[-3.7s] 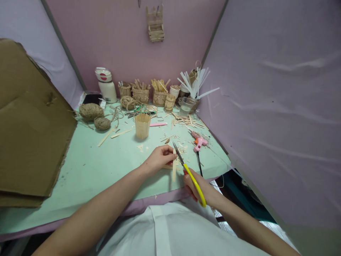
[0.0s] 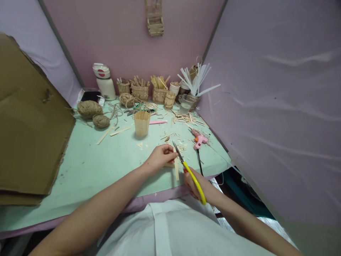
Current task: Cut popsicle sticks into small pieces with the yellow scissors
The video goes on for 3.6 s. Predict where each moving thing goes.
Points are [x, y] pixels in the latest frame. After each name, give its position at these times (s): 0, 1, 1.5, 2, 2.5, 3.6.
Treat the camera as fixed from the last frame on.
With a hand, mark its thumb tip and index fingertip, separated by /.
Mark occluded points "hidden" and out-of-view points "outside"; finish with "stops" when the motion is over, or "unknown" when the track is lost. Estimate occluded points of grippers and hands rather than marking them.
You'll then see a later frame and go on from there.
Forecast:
yellow scissors: hidden [191, 165] [192, 156] [171, 166] [168, 170] [161, 170]
wooden popsicle stick: [176, 166] [173, 162] [170, 164] [144, 171] stops
left hand: [182, 154]/[175, 154] [180, 153]/[178, 153] [175, 152]/[171, 157] [149, 158]/[149, 162] [150, 159]/[147, 165] [148, 154]/[147, 160]

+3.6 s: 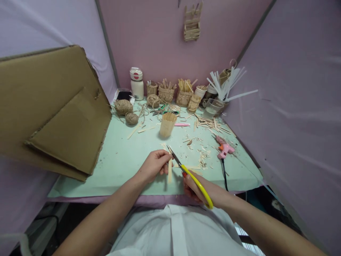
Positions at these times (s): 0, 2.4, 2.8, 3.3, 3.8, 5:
yellow scissors: [188, 172] [192, 170] [207, 164] [217, 164] [215, 164] [219, 161]
wooden popsicle stick: [170, 168] [164, 164] [187, 171] [202, 173] [200, 172] [203, 168]
left hand: [174, 154]/[172, 160] [167, 152]/[166, 157] [190, 161]/[187, 165] [171, 142]/[175, 139] [165, 142]/[168, 145] [201, 159]/[199, 166]
right hand: [182, 174]/[189, 191] [187, 172]/[196, 189] [190, 176]/[200, 174] [200, 173]/[209, 172] [198, 175]/[207, 174] [199, 168]/[210, 170]

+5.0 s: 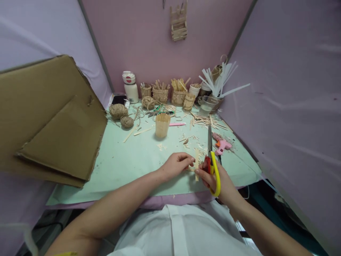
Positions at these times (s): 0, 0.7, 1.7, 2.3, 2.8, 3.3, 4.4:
yellow scissors: [213, 159] [205, 165] [204, 171] [205, 171] [205, 171] [208, 174] [219, 183]
wooden popsicle stick: [197, 166] [187, 165] [185, 164] [186, 165] [186, 165] [184, 165] [191, 164]
left hand: [195, 158]/[194, 165] [192, 158]/[191, 158] [190, 160]/[191, 155] [192, 161]/[192, 155] [192, 161]/[192, 155] [189, 161]/[192, 157] [194, 166]/[195, 165]
right hand: [193, 167]/[205, 168] [200, 173]/[201, 178] [202, 176]/[202, 185] [201, 176]/[202, 187] [202, 176]/[203, 187] [204, 177]/[206, 188] [216, 187]/[223, 200]

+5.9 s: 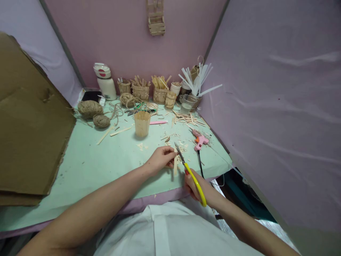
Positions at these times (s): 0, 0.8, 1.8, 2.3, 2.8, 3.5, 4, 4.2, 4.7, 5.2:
yellow scissors: [189, 170] [188, 171] [189, 172] [192, 174] [194, 175] [198, 178] [200, 173] [198, 174] [196, 176] [196, 176]
wooden popsicle stick: [175, 164] [177, 164] [178, 165] [175, 166] [171, 165] [171, 159] [169, 158] [170, 158] [170, 161] [170, 161]
left hand: [179, 153]/[177, 156] [180, 155]/[177, 158] [182, 156]/[177, 159] [182, 157]/[178, 160] [179, 159]/[180, 160] [178, 157]/[179, 162] [178, 155]/[177, 159] [179, 156]/[178, 159] [179, 157]/[179, 161] [180, 159]/[179, 163]
right hand: [183, 173]/[188, 184] [184, 173]/[187, 185] [183, 174]/[187, 188] [188, 176]/[190, 188] [189, 177]/[194, 190] [193, 181]/[199, 192] [196, 178]/[199, 187] [197, 179]/[198, 187] [194, 180]/[197, 189] [192, 180]/[198, 189]

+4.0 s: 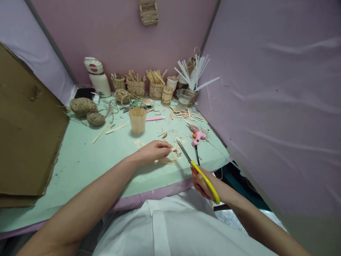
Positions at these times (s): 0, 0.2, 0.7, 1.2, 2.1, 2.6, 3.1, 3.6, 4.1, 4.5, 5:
yellow scissors: [196, 168] [195, 169] [193, 171] [192, 171] [194, 165] [191, 163] [197, 134] [189, 131] [186, 146] [174, 162] [158, 159]
wooden popsicle stick: [166, 154] [166, 154] [166, 157] [166, 157] [163, 149] [160, 146] [165, 155] [164, 153] [164, 149] [154, 153] [144, 158]
left hand: [174, 151]/[174, 155] [175, 151]/[175, 155] [175, 153]/[176, 157] [176, 154]/[176, 158] [172, 143]/[172, 146] [170, 139]/[168, 140] [171, 148]/[173, 151] [175, 147]/[173, 149] [170, 138]/[168, 143] [158, 143]/[155, 147] [146, 146]/[145, 150]
right hand: [193, 173]/[196, 181] [194, 174]/[194, 182] [190, 175]/[193, 184] [188, 175]/[195, 184] [191, 169]/[193, 178] [190, 166]/[192, 179] [177, 146]/[188, 143] [172, 140]/[183, 136] [177, 149]/[182, 157] [167, 166]/[176, 175] [151, 163]/[166, 181]

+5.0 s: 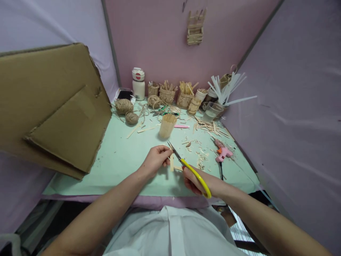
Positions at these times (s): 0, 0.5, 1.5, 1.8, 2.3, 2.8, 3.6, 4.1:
yellow scissors: [186, 166] [184, 164] [183, 163] [189, 161] [212, 164] [218, 166] [225, 162] [214, 160]
wooden popsicle stick: [172, 161] [170, 160] [169, 160] [171, 162] [198, 177] [204, 176] [208, 167] [198, 165]
left hand: [176, 151]/[173, 154] [173, 151]/[171, 154] [170, 152]/[168, 154] [176, 154]/[172, 158] [196, 162]/[197, 164] [170, 143]/[173, 141] [208, 164]/[203, 168] [206, 158]/[199, 161]
right hand: [181, 168]/[191, 190] [179, 165]/[188, 184] [176, 167]/[188, 181] [184, 162]/[195, 178] [196, 176]/[204, 173] [203, 177]/[211, 175] [204, 167]/[213, 169] [197, 166]/[207, 166]

